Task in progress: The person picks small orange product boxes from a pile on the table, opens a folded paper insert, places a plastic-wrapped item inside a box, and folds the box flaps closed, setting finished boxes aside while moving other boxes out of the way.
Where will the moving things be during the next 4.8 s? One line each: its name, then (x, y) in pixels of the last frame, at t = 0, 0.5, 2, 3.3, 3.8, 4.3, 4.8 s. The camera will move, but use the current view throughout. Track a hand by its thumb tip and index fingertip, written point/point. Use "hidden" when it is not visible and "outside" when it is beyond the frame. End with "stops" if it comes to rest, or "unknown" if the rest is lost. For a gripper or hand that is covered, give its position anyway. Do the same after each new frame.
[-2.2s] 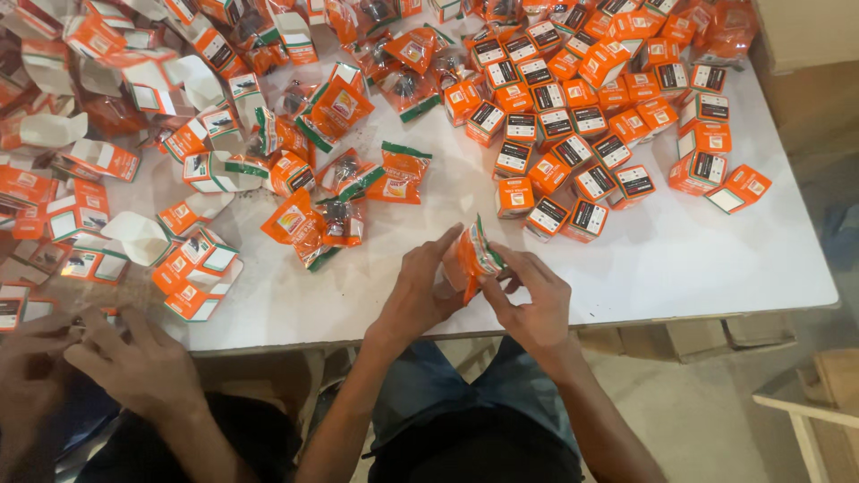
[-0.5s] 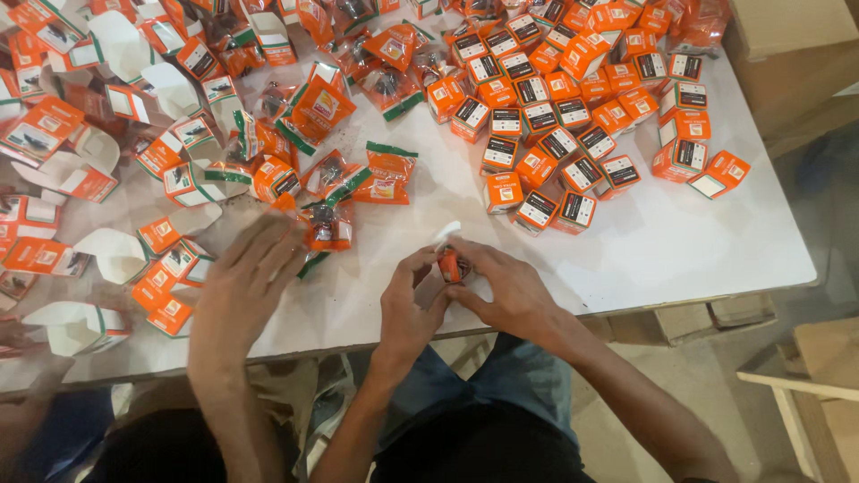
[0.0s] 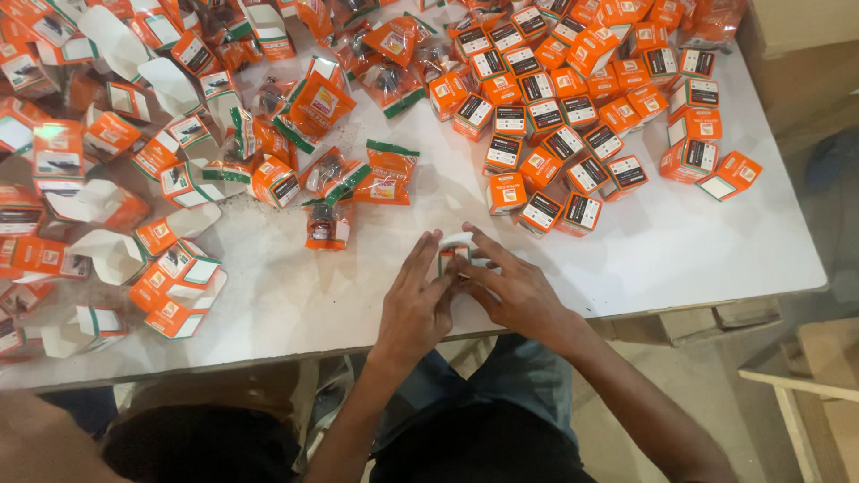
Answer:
small orange product box: (455, 259) (463, 271) (503, 216) stops
small orange product box: hidden hidden hidden (448, 270) (457, 273) (466, 280) (469, 259)
orange plastic-wrapped packet: (387, 174) (387, 174) (399, 187) (520, 281) (473, 258) (474, 274) (469, 265)
orange plastic-wrapped packet: (334, 177) (334, 177) (351, 177) stops
left hand: (445, 287)/(455, 259) (449, 284)/(461, 265) (390, 224)/(382, 207) (466, 286)/(441, 294) (470, 300)/(454, 240) (472, 298)/(470, 254) (462, 279)/(444, 237)
right hand: (469, 290)/(459, 262) (473, 290)/(482, 273) (401, 231)/(391, 176) (522, 288)/(531, 253) (469, 299)/(474, 259) (477, 291)/(473, 266) (467, 291)/(467, 259)

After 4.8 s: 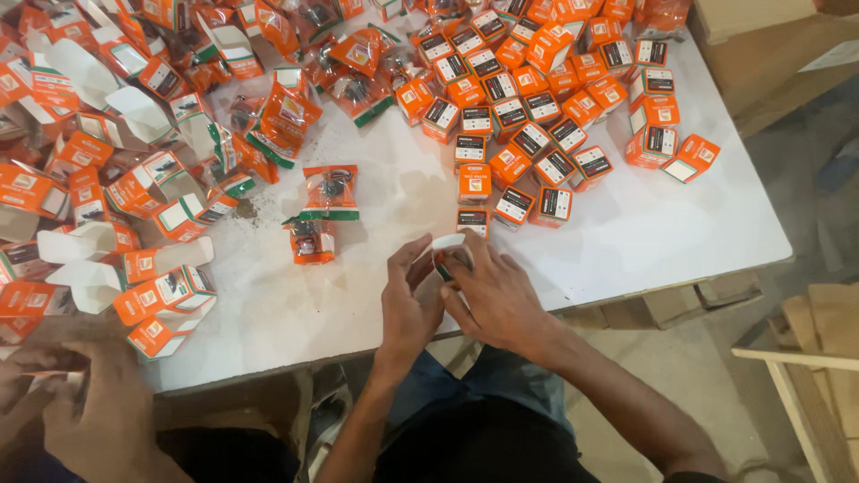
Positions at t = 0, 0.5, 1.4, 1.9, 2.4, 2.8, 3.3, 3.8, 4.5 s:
small orange product box: (448, 260) (432, 245) (429, 251) (428, 253) (431, 264) (439, 189) stops
small orange product box: hidden hidden hidden hidden (134, 115) (134, 115) (136, 117) (200, 134) (432, 285)
orange plastic-wrapped packet: (329, 190) (329, 190) (329, 190) (329, 190) (329, 190) (329, 190) (391, 210) (451, 228) (441, 279)
left hand: (444, 280)/(423, 241) (433, 278)/(425, 247) (431, 270)/(429, 260) (426, 278)/(428, 259) (428, 290)/(426, 280) (311, 271)/(309, 247) (146, 140)/(123, 109) (241, 141)/(231, 130) (455, 312)/(429, 231)
right hand: (449, 292)/(446, 260) (445, 281)/(435, 254) (444, 272)/(456, 267) (441, 271)/(435, 250) (444, 286)/(433, 270) (364, 257)/(344, 221) (352, 222)/(378, 225) (462, 234)/(454, 205) (456, 296)/(458, 283)

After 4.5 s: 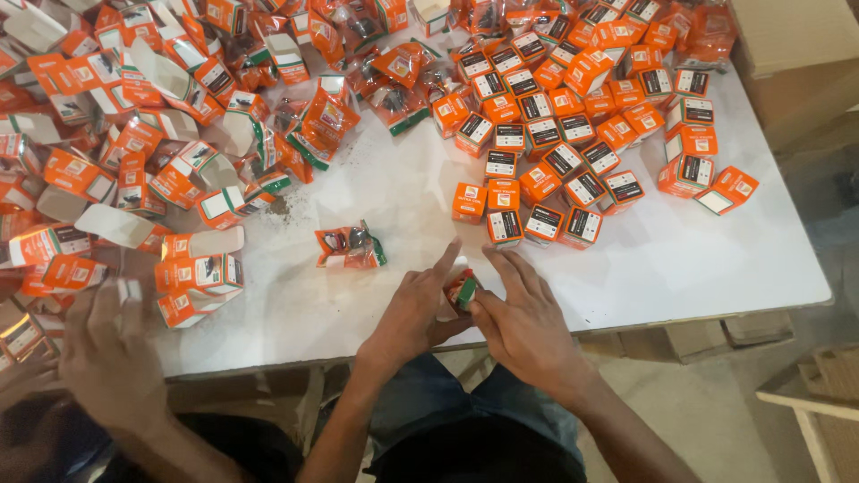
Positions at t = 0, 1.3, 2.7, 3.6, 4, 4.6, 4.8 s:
small orange product box: (454, 295) (454, 286) (448, 295) (455, 294) (518, 240) stops
small orange product box: hidden hidden (232, 238) (232, 238) (232, 238) (326, 228) (432, 263)
orange plastic-wrapped packet: (349, 247) (349, 247) (349, 247) (349, 247) (349, 247) (447, 234) (476, 231)
left hand: (473, 325)/(455, 242) (452, 307)/(434, 272) (439, 305)/(443, 290) (444, 323)/(449, 311) (306, 281)/(295, 245) (344, 247)/(302, 213) (442, 286)/(417, 242)
right hand: (476, 309)/(479, 296) (466, 311)/(473, 268) (462, 311)/(458, 285) (467, 319)/(462, 307) (373, 287)/(357, 246) (440, 220)/(451, 237) (494, 199)/(490, 223)

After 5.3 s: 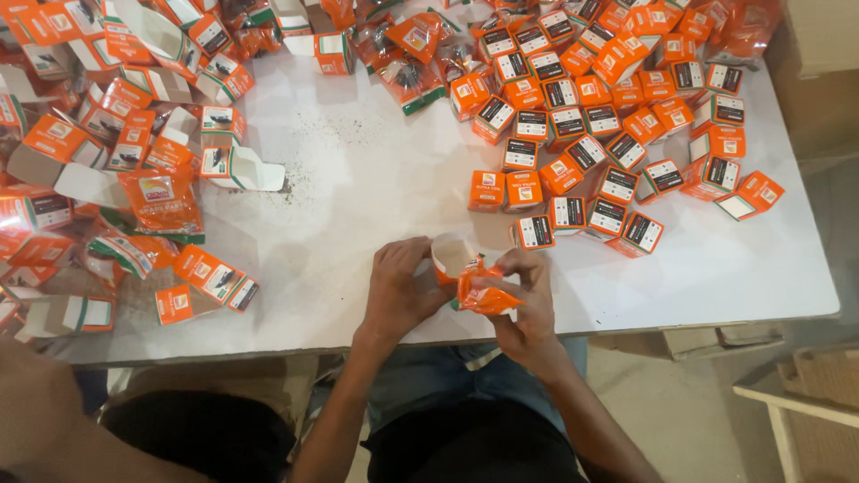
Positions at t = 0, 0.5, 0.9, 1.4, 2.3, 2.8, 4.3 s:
small orange product box: (452, 262) (456, 276) (450, 278) (448, 277) (449, 273) (452, 279) (485, 200)
orange plastic-wrapped packet: (486, 290) (457, 274) (452, 275) (448, 278) hidden hidden hidden
small orange product box: (232, 165) (232, 165) (232, 165) (232, 165) (232, 165) (232, 165) (257, 211)
orange plastic-wrapped packet: (413, 85) (413, 85) (413, 85) (413, 85) (413, 85) (413, 85) (381, 103)
left hand: (451, 288)/(435, 247) (463, 299)/(447, 258) (458, 303)/(448, 257) (444, 302)/(436, 260) (436, 302)/(447, 278) (442, 310)/(446, 293) (304, 214)/(285, 226)
right hand: (475, 296)/(475, 269) (475, 276)/(473, 263) (456, 304)/(459, 260) (458, 300)/(475, 258) (460, 301)/(455, 277) (472, 300)/(459, 288) (357, 111)/(366, 72)

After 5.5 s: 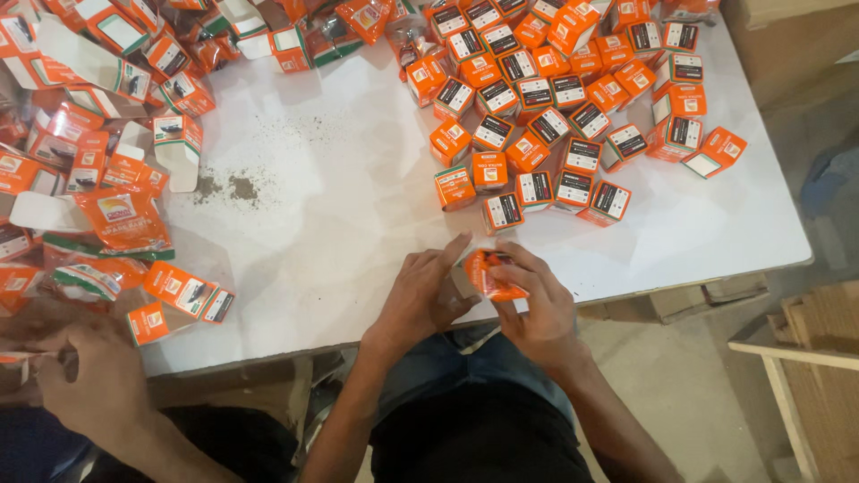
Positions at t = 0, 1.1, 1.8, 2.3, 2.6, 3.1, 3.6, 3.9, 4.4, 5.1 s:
small orange product box: (463, 279) (454, 270) (467, 273) (465, 268) (466, 264) (454, 260) (456, 260) (461, 284) (456, 273) (453, 279)
orange plastic-wrapped packet: (494, 275) (477, 265) (471, 271) (462, 269) hidden hidden hidden hidden hidden hidden
left hand: (476, 302)/(463, 233) (472, 296)/(432, 223) (474, 303)/(445, 226) (473, 291)/(441, 252) (463, 294)/(444, 254) (451, 293)/(449, 257) (449, 286)/(445, 268) (451, 293)/(444, 272) (453, 305)/(456, 285) (454, 307)/(436, 254)
right hand: (493, 289)/(498, 265) (491, 286)/(489, 254) (465, 297)/(471, 265) (465, 274)/(467, 253) (458, 295)/(461, 267) (464, 296)/(460, 260) (459, 295)/(462, 266) (463, 298)/(466, 271) (465, 295)/(464, 280) (475, 305)/(473, 273)

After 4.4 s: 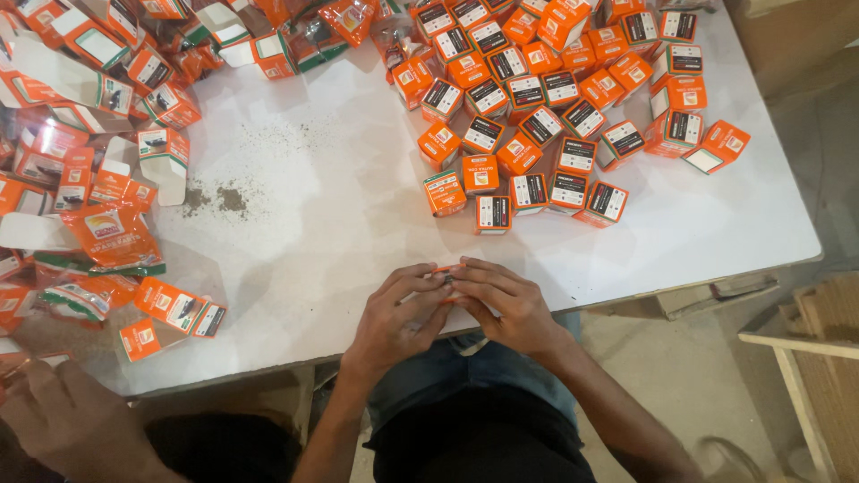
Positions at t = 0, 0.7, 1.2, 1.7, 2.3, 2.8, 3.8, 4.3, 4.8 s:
small orange product box: (529, 193) (529, 193) (535, 153) (539, 86) stops
small orange product box: (438, 144) (438, 144) (439, 118) hidden hidden hidden hidden hidden hidden
small orange product box: (493, 215) (493, 215) (503, 155) (498, 86) stops
small orange product box: (444, 193) (444, 193) (461, 154) hidden hidden hidden hidden hidden hidden
small orange product box: (448, 278) (446, 283) (501, 190) (505, 120) stops
small orange product box: (270, 55) (270, 55) (270, 55) (270, 55) (238, 72) (256, 166) (481, 228) (469, 232) (474, 233)
orange plastic-wrapped packet: hidden hidden hidden hidden hidden (330, 91) (508, 260) (492, 228) (494, 235)
orange plastic-wrapped packet: hidden hidden hidden (304, 53) (304, 53) (295, 115) (350, 238) stops
small orange product box: (479, 173) (479, 173) (483, 124) hidden hidden hidden hidden hidden hidden
small orange product box: (568, 192) (568, 192) (569, 142) (572, 101) stops
small orange product box: (604, 204) (604, 204) (607, 130) (609, 101) stops
left hand: (446, 309)/(449, 291) (448, 311)/(428, 259) (526, 217)/(492, 127) (530, 161)/(472, 60) (285, 71)/(222, 70) (331, 199)/(304, 178) (486, 269)/(485, 210) (484, 265)/(472, 190) (482, 270)/(476, 190)
right hand: (459, 299)/(457, 284) (469, 308)/(466, 276) (536, 180)/(594, 97) (557, 315)/(479, 233) (333, 227)/(306, 142) (289, 115)/(297, 75) (544, 230)/(517, 257) (487, 253)/(500, 211) (505, 254)/(505, 239)

